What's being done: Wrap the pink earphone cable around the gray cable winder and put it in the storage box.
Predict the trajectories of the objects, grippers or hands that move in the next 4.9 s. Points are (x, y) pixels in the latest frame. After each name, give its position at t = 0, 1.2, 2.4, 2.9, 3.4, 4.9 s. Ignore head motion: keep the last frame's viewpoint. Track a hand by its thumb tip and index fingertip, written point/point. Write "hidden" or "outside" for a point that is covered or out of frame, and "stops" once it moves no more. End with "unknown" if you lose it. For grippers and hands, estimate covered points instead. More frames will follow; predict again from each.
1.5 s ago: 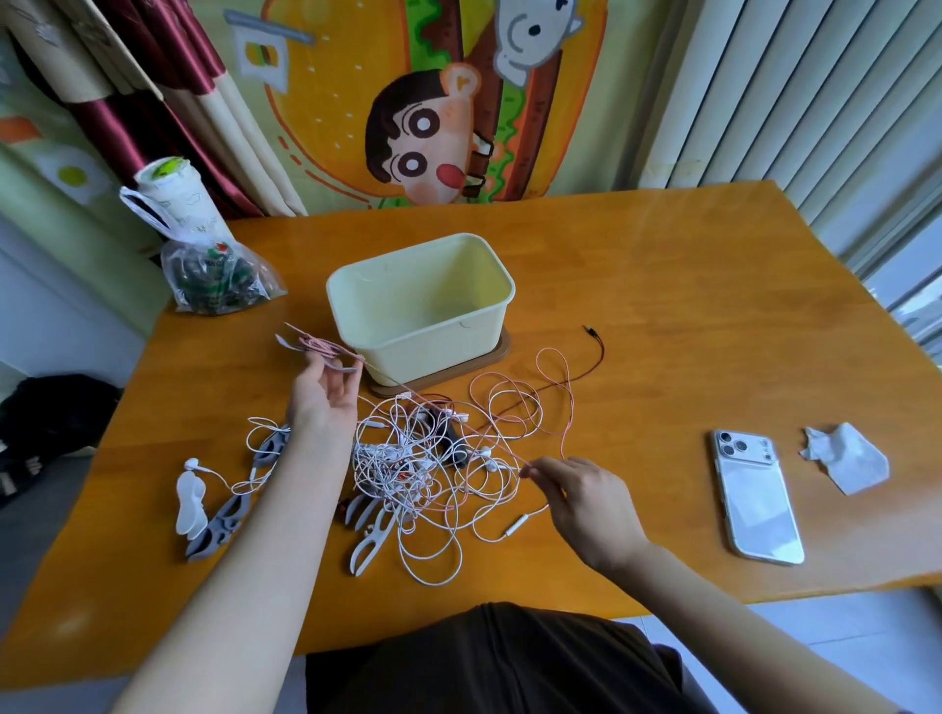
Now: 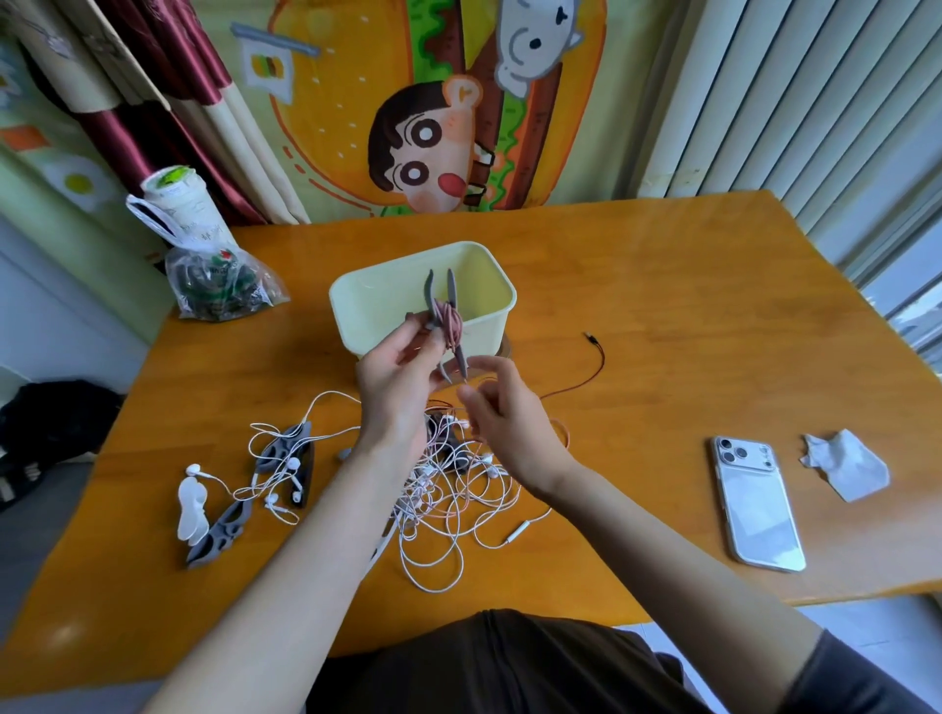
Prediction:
gray cable winder: (446, 324) (483, 411) (478, 440) (460, 397) (420, 384) (430, 377)
pink earphone cable: (452, 328) (483, 420) (484, 445) (460, 398) (427, 391) (436, 385)
left hand: (441, 332)/(442, 306) (478, 429)/(491, 401) (460, 449)/(474, 418) (455, 405)/(465, 376) (421, 395)/(416, 373) (432, 388)/(430, 366)
right hand: (458, 386)/(464, 365) (515, 380)/(514, 386) (523, 386)/(521, 396) (486, 429)/(477, 435) (471, 449)/(468, 477) (470, 447)/(460, 460)

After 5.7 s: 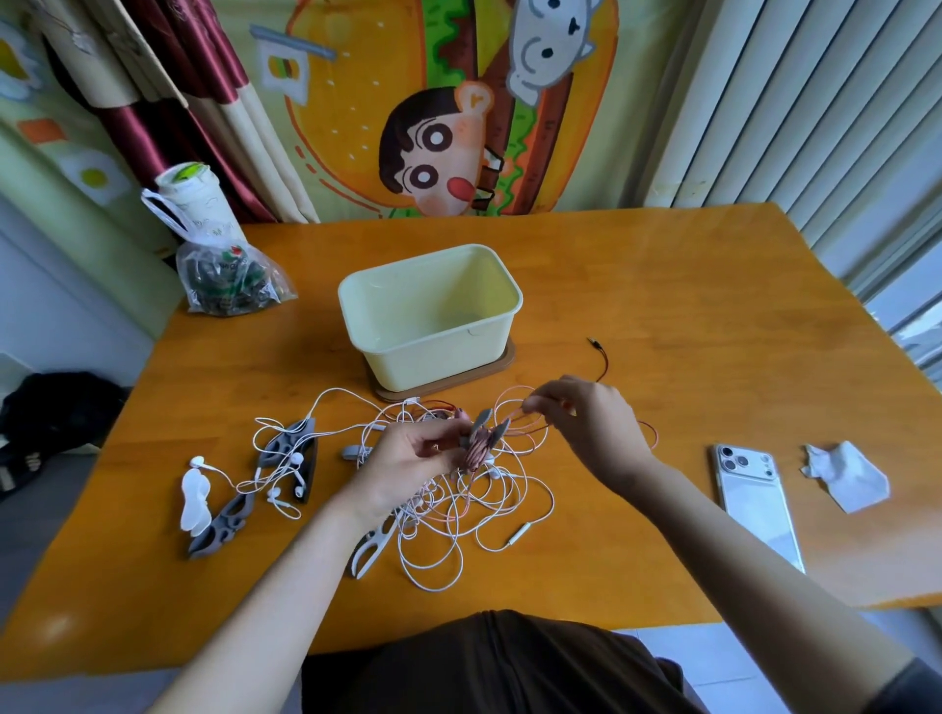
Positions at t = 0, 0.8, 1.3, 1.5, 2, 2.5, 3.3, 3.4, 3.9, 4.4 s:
gray cable winder: (483, 439) (431, 376) (441, 418) (475, 463) (477, 402) (446, 380) (485, 444) (493, 450) (496, 423) (445, 372)
pink earphone cable: (480, 448) (438, 384) (440, 434) (472, 473) (474, 405) (452, 387) (484, 457) (488, 459) (492, 426) (441, 372)
left hand: (469, 456)/(486, 419) (434, 391)/(429, 370) (419, 426)/(423, 401) (453, 469)/(471, 435) (478, 419)/(494, 386) (442, 392)/(444, 369) (468, 451)/(485, 428) (476, 458)/(495, 429) (487, 432)/(505, 408) (448, 387)/(465, 371)
right hand: (523, 397)/(523, 404) (471, 444)/(468, 466) (514, 434)/(517, 448) (541, 403)/(539, 408) (501, 427)/(500, 440) (486, 450)/(476, 468) (522, 396)/(515, 403) (528, 397)/(521, 402) (515, 419)/(510, 423) (490, 432)/(497, 463)

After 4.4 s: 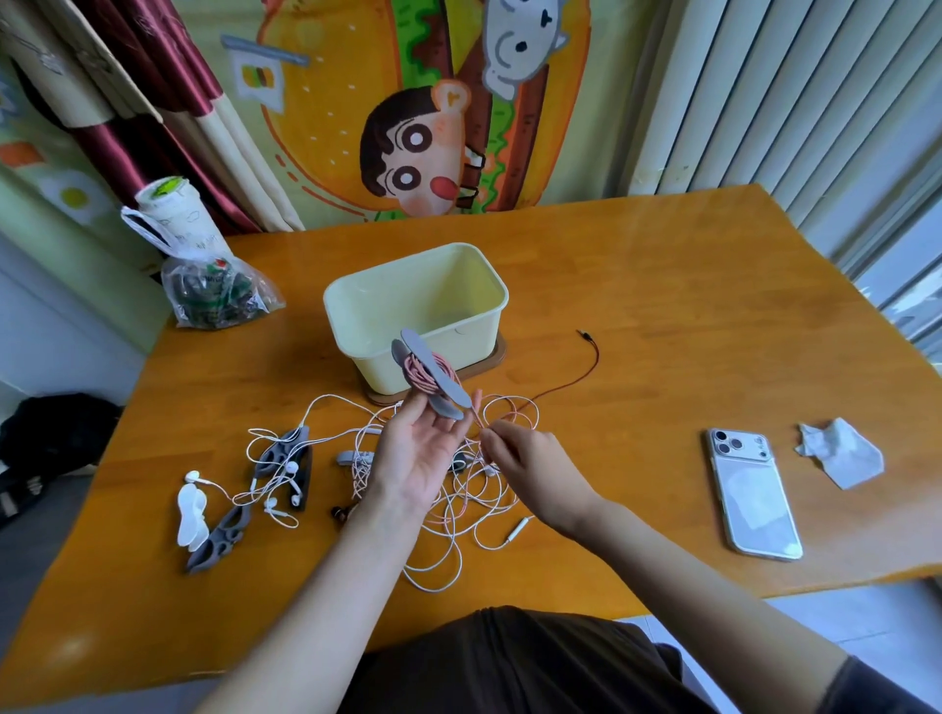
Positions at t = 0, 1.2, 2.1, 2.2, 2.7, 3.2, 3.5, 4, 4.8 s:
gray cable winder: (431, 372) (425, 375) (464, 421) (473, 426) (435, 374) (432, 404) (458, 424) (471, 436) (406, 393)
pink earphone cable: (427, 372) (427, 376) (463, 433) (470, 435) (432, 376) (434, 415) (456, 437) (470, 444) (411, 403)
left hand: (434, 387)/(451, 371) (422, 389)/(421, 365) (457, 429)/(473, 409) (465, 436)/(483, 416) (445, 381)/(449, 360) (419, 414)/(420, 391) (446, 438)/(459, 414) (468, 452)/(479, 425) (402, 403)/(397, 387)
right hand: (479, 430)/(488, 461) (555, 384)/(536, 365) (481, 390)/(491, 402) (486, 388)/(500, 393) (477, 411)/(475, 446) (462, 437)/(454, 464) (481, 386)/(480, 412) (487, 387)/(499, 402) (456, 447)/(447, 468)

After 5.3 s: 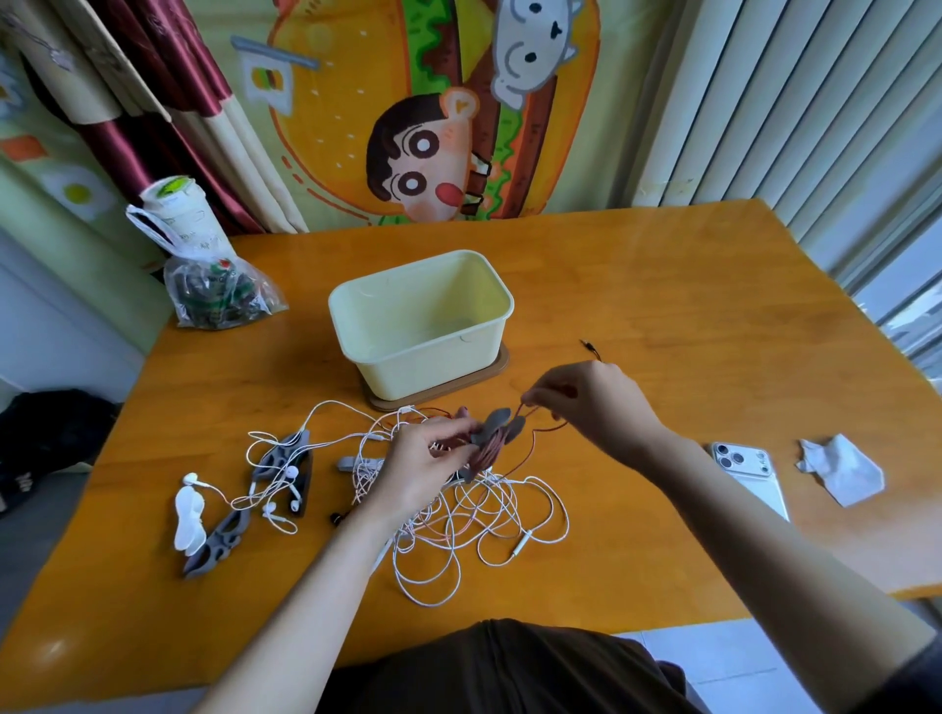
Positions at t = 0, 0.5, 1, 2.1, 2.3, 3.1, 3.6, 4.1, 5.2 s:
gray cable winder: (492, 439) (459, 380) (408, 360) (421, 364) (375, 373) (479, 425) (498, 425) (453, 378) (483, 420)
pink earphone cable: (489, 450) (454, 383) (405, 360) (424, 365) (374, 370) (478, 435) (497, 435) (449, 379) (480, 426)
left hand: (476, 447)/(492, 420) (464, 398)/(480, 365) (412, 375)/(422, 353) (417, 378)/(418, 344) (376, 374)/(367, 360) (463, 436)/(476, 416) (487, 436)/(501, 413) (451, 389)/(461, 358) (477, 437)/(491, 399)
right hand: (521, 393)/(526, 402) (490, 407)/(487, 442) (487, 420)/(477, 457) (554, 318)/(571, 323) (538, 419)/(538, 427) (559, 313)/(552, 331) (570, 318)/(561, 335) (492, 421)/(493, 449) (497, 384)/(511, 410)

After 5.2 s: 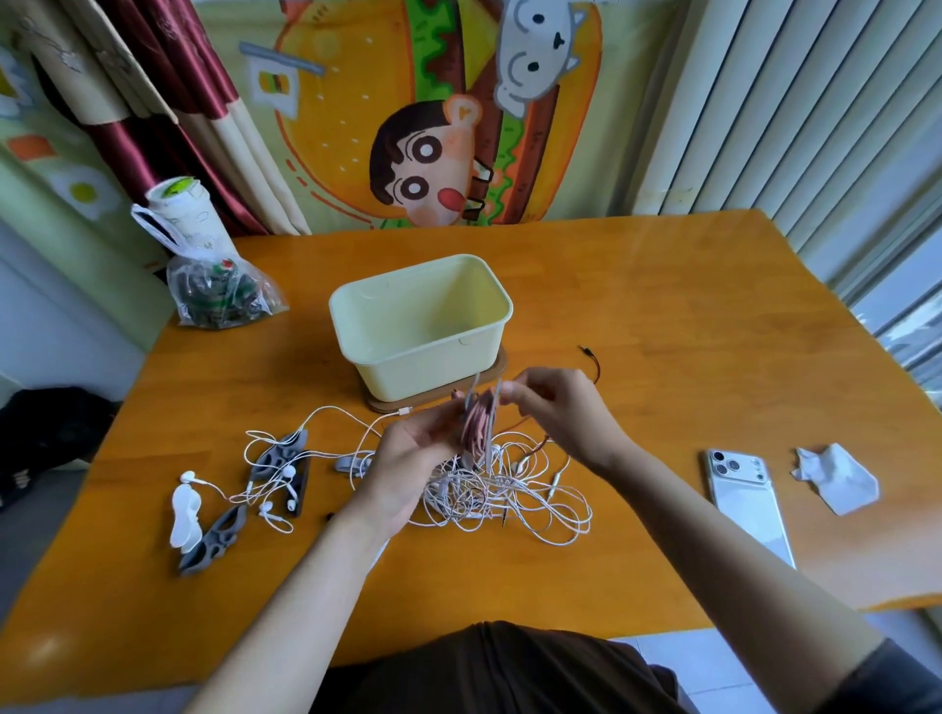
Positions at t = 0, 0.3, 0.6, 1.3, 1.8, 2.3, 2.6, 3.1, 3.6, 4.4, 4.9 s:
gray cable winder: (480, 421) (457, 377) (428, 372) (472, 426) (462, 440) (445, 389) (424, 385) (431, 386) (363, 354) (417, 356) (384, 343)
pink earphone cable: (477, 427) (454, 379) (425, 372) (466, 444) (460, 446) (440, 390) (419, 385) (426, 386) (359, 356) (413, 358) (380, 344)
tangle of white earphone cables: (486, 489) (486, 489) (486, 489) (486, 489) (486, 489) (486, 489) (486, 489) (475, 479) (491, 467) (480, 491) (479, 478)
left hand: (473, 438)/(488, 401) (463, 393)/(469, 359) (429, 386)/(431, 360) (448, 435)/(459, 408) (451, 451)/(468, 422) (453, 396)/(464, 372) (426, 399)/(439, 369) (439, 399)/(450, 381) (378, 370)/(389, 350) (417, 373)/(429, 348) (389, 360)/(395, 335)
right hand: (494, 386)/(507, 412) (483, 409)/(485, 448) (466, 432)/(447, 449) (483, 425)/(490, 445) (493, 404)/(500, 417) (470, 441)/(470, 432) (477, 446)/(486, 411) (477, 459)/(484, 437) (593, 469)/(577, 467) (470, 425)/(472, 427) (507, 447)/(504, 449)

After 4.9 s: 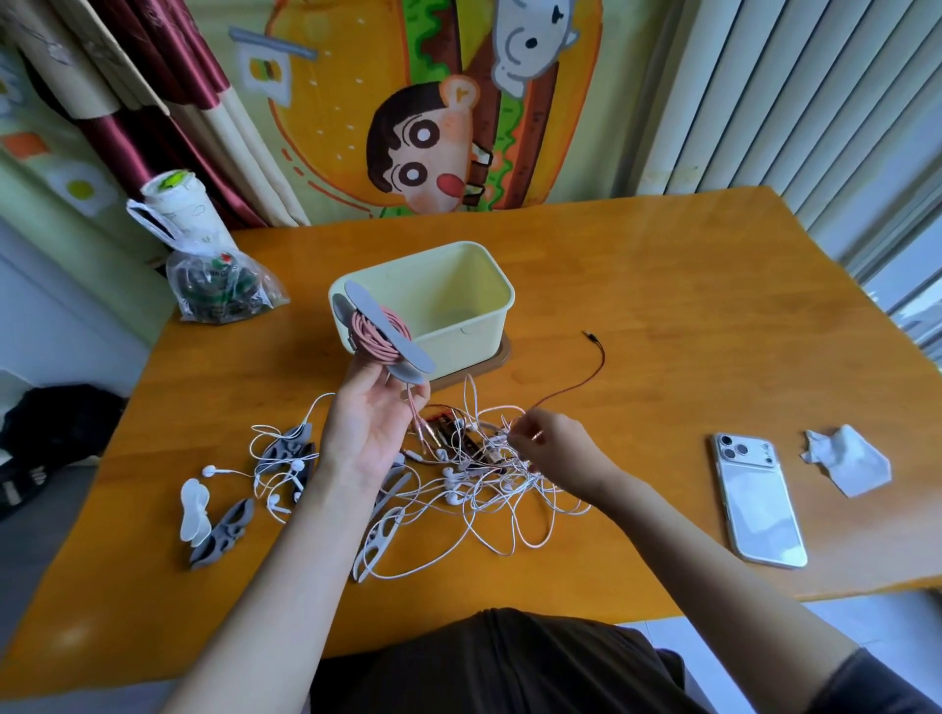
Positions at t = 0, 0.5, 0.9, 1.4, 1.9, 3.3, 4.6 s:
gray cable winder: (383, 334) (447, 367) (448, 378) (479, 403) (486, 447) (460, 415) (466, 404)
pink earphone cable: (378, 336) (445, 369) (452, 387) (477, 428) (493, 453) (463, 426) (469, 411)
left hand: (388, 352)/(394, 326) (444, 380)/(450, 349) (438, 387)/(441, 360) (460, 414)/(476, 401) (476, 440)/(493, 426) (457, 400)/(462, 389) (459, 399)/(471, 379)
right hand: (510, 436)/(508, 438) (444, 419)/(455, 405) (462, 428)/(454, 441) (472, 416)/(482, 417) (484, 437)/(484, 418) (475, 413)/(470, 409) (481, 392)/(497, 380)

